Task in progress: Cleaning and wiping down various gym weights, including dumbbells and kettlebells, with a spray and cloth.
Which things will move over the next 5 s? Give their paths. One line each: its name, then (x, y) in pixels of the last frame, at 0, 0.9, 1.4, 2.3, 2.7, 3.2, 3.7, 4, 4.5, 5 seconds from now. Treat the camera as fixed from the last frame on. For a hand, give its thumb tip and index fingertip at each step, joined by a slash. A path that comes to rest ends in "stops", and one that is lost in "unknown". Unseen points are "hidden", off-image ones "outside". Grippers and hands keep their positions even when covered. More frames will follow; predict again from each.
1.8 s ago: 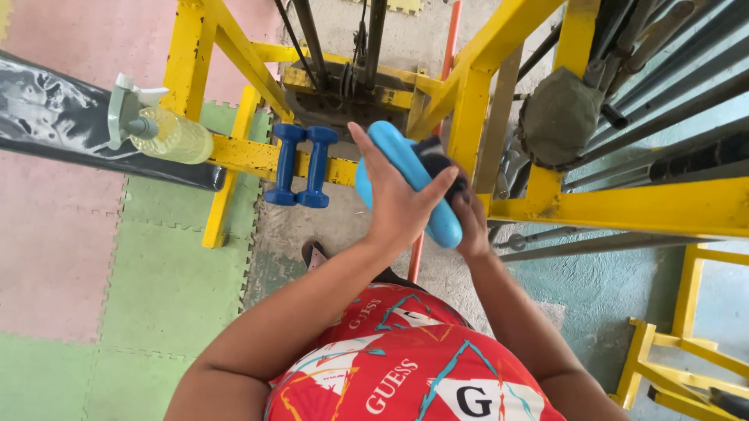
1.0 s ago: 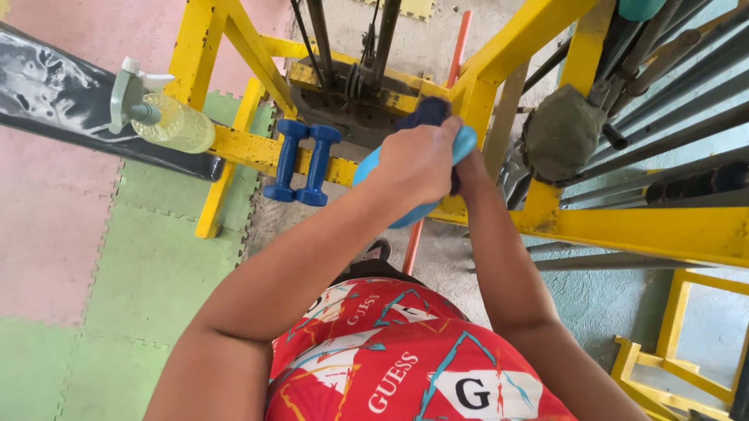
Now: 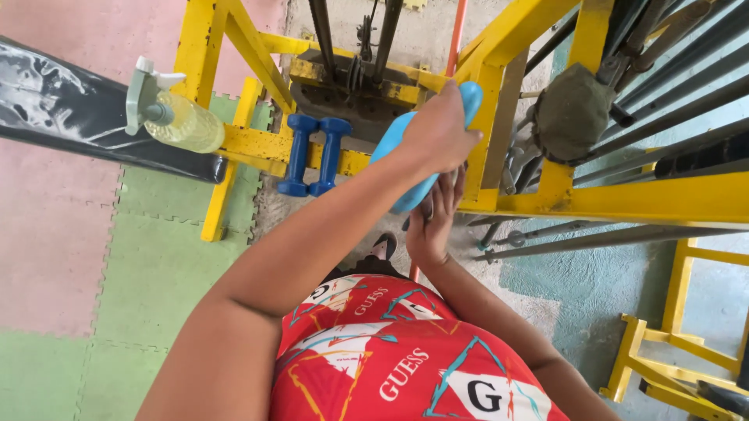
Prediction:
light blue kettlebell: (419, 152) (413, 171) (404, 150) (404, 142) (406, 138) (409, 142) (405, 148) (404, 156) stops
dark navy cloth: (426, 208) (455, 198) (451, 210) (442, 98) (384, 104) (460, 128) (458, 154) (455, 114) (460, 134) (454, 118)
left hand: (479, 137)/(448, 91) (441, 171)/(484, 168) (438, 181)/(451, 189) (449, 161)/(410, 67) (447, 151)/(412, 62) (446, 154)/(419, 65) (446, 162)/(419, 72) (441, 170)/(430, 78) (436, 169)/(435, 78) (439, 176)/(425, 84)
right hand: (425, 199)/(443, 170) (475, 152)/(459, 139) (434, 219)/(446, 200) (427, 100)/(423, 77) (413, 89)/(397, 87) (451, 133)/(434, 129) (449, 174)/(451, 150) (440, 118)/(443, 86) (449, 134)/(437, 126) (445, 128)/(436, 105)

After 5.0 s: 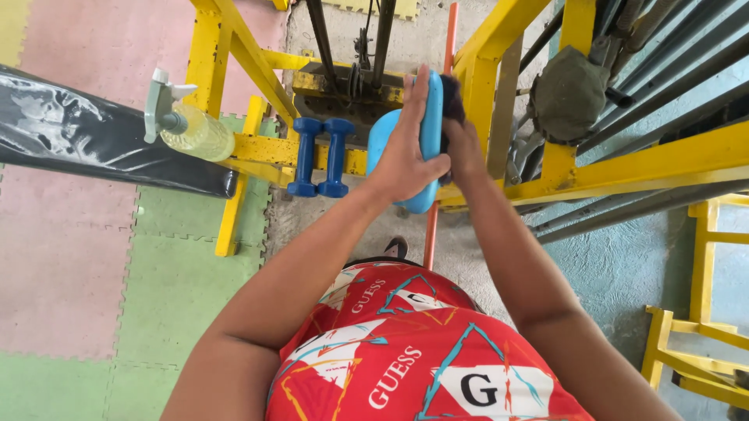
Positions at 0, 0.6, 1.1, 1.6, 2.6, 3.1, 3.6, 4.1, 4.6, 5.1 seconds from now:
light blue kettlebell: (408, 144) (405, 145) (403, 154) (405, 154) (449, 165) (448, 168) (420, 155) (409, 158) (404, 152) (402, 152)
dark navy cloth: (452, 105) (462, 147) (465, 189) (473, 176) (449, 216) (429, 202) (417, 188) (473, 149) (449, 200) (447, 190)
left hand: (441, 158)/(421, 69) (441, 151)/(422, 67) (450, 150)/(403, 81) (467, 140)/(405, 71) (493, 179)/(495, 113) (471, 186)/(502, 128) (425, 154)/(412, 109) (401, 144)/(381, 118) (389, 136)/(370, 113) (388, 135)/(369, 112)
right hand: (444, 115)/(434, 95) (454, 154)/(450, 143) (452, 206)/(468, 176) (421, 198)/(454, 153) (405, 216)/(432, 193) (394, 207)/(422, 185) (404, 210)/(432, 176) (470, 144)/(457, 134) (467, 169)/(456, 158) (464, 135)/(430, 133)

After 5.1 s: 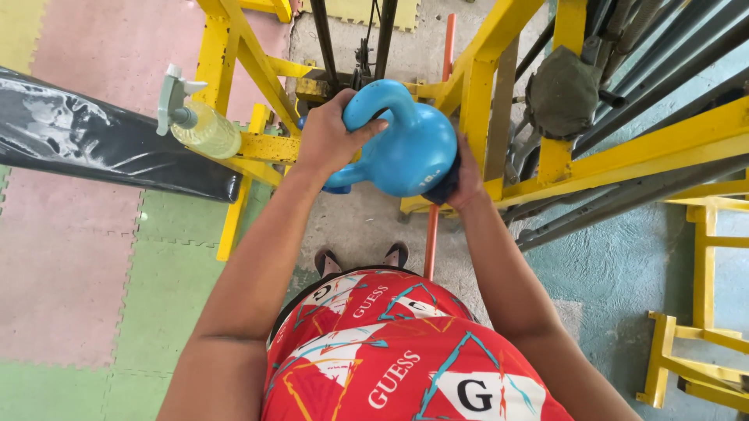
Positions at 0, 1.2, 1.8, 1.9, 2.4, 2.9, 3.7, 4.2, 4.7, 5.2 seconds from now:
light blue kettlebell: (400, 143) (402, 141) (402, 144) (404, 144) (404, 148) (407, 146) (416, 156) (437, 163) (447, 163) (459, 161)
dark navy cloth: (445, 185) (455, 178) (443, 194) (446, 193) (452, 180) (456, 179) (424, 96) (475, 113) (523, 127) (524, 127)
left hand: (386, 126)/(368, 105) (388, 124)/(372, 102) (391, 127)/(374, 105) (393, 127)/(376, 104) (389, 132)/(372, 109) (404, 134)/(381, 109) (424, 122)/(403, 118) (472, 122)/(442, 128) (506, 131)/(484, 153) (475, 138)/(458, 128)
right hand: (460, 130)/(427, 130) (467, 140)/(458, 140) (464, 141)/(435, 146) (466, 145)/(445, 148) (461, 126)/(436, 130) (467, 160)/(453, 157) (423, 108)/(422, 85) (462, 137)/(478, 99) (499, 159)/(523, 113) (485, 167)/(535, 110)

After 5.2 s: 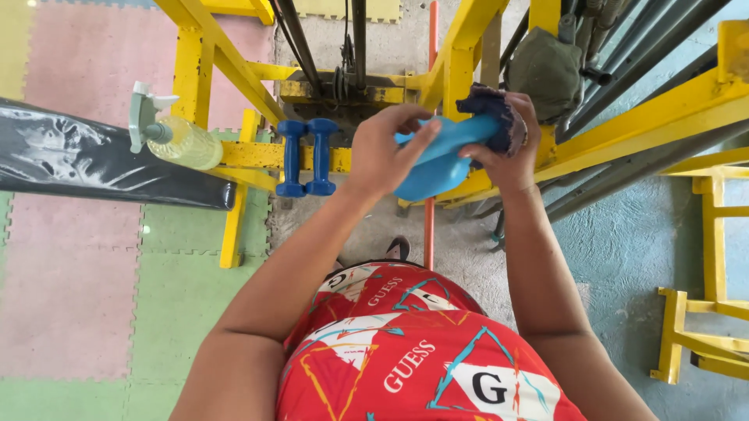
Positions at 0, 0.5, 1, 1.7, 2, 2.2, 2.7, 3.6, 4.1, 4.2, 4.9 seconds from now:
dark navy cloth: (495, 115) (510, 117) (517, 121) (347, 169) (323, 129) (319, 128) (327, 133) (322, 162) (255, 251) (235, 277) outside
small dark blue dumbbell: (290, 158) (290, 158) (290, 158) (287, 149) (286, 146) (287, 146) (289, 145) (287, 189) (233, 301) (226, 326) outside
small dark blue dumbbell: (321, 157) (321, 157) (321, 157) (321, 157) (314, 150) (318, 158) (323, 157) (316, 186) (265, 271) (252, 295) outside
left hand: (442, 130)/(427, 120) (438, 100)/(426, 114) (428, 101)/(424, 108) (301, 148)/(277, 128) (299, 160)/(263, 136) (296, 155)/(269, 138) (298, 151)/(277, 139) (292, 192)/(271, 173) (235, 302)/(206, 305) (226, 327)/(199, 332) outside
right hand: (459, 158)/(505, 96) (463, 138)/(516, 99) (476, 137)/(528, 109) (331, 184)/(344, 149) (309, 140)/(336, 120) (307, 148)/(336, 126) (310, 151)/(342, 138) (302, 186)/(314, 158) (250, 281)/(251, 242) (235, 308)/(228, 278) outside

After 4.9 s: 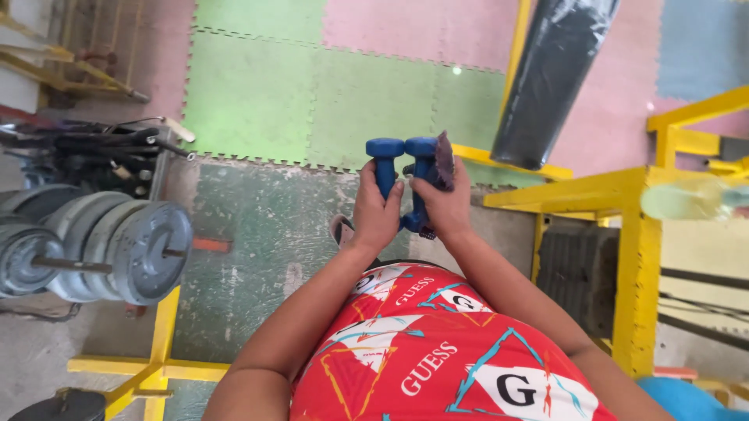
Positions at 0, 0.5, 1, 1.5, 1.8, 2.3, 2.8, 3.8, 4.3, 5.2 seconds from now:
dark navy cloth: (441, 164) (313, 106) (244, 41) outside outside outside outside outside outside outside
small dark blue dumbbell: (385, 175) (258, 131) (203, 81) outside outside outside outside outside outside outside
small dark blue dumbbell: (420, 182) (313, 137) (257, 82) outside outside outside outside outside outside outside
left hand: (399, 184)/(377, 160) (281, 138)/(257, 122) (227, 87)/(202, 78) outside outside outside outside outside outside outside
right hand: (414, 181)/(431, 156) (291, 132)/(302, 108) (231, 73)/(234, 46) outside outside outside outside outside outside outside

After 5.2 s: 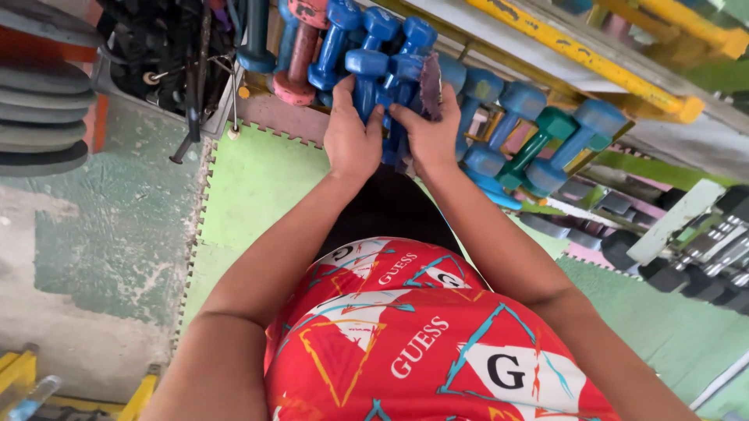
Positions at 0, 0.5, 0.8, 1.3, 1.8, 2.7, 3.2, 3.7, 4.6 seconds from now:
dark navy cloth: (429, 89) (391, 38) (376, 15) (356, 28) (368, 42) (431, 68) (419, 40) (414, 39) (396, 117)
small dark blue dumbbell: (365, 91) (321, 53) (300, 37) (307, 27) (314, 41) (342, 26) (320, 34) (326, 33) (351, 45)
small dark blue dumbbell: (401, 98) (366, 59) (352, 32) (351, 21) (349, 35) (400, 62) (396, 44) (395, 42) (398, 58)
left hand: (378, 106)/(348, 75) (337, 62)/(300, 33) (314, 50)/(279, 15) (316, 46)/(292, 4) (324, 58)/(302, 22) (366, 90)/(359, 33) (367, 71)/(335, 12) (365, 68)/(339, 12) (346, 126)/(316, 59)
right hand: (393, 109)/(416, 86) (357, 63)/(380, 40) (342, 32)/(374, 23) (328, 26)/(359, 32) (347, 29)/(369, 35) (386, 66)/(426, 40) (383, 38)/(413, 29) (378, 37)/(412, 33) (378, 113)/(407, 96)

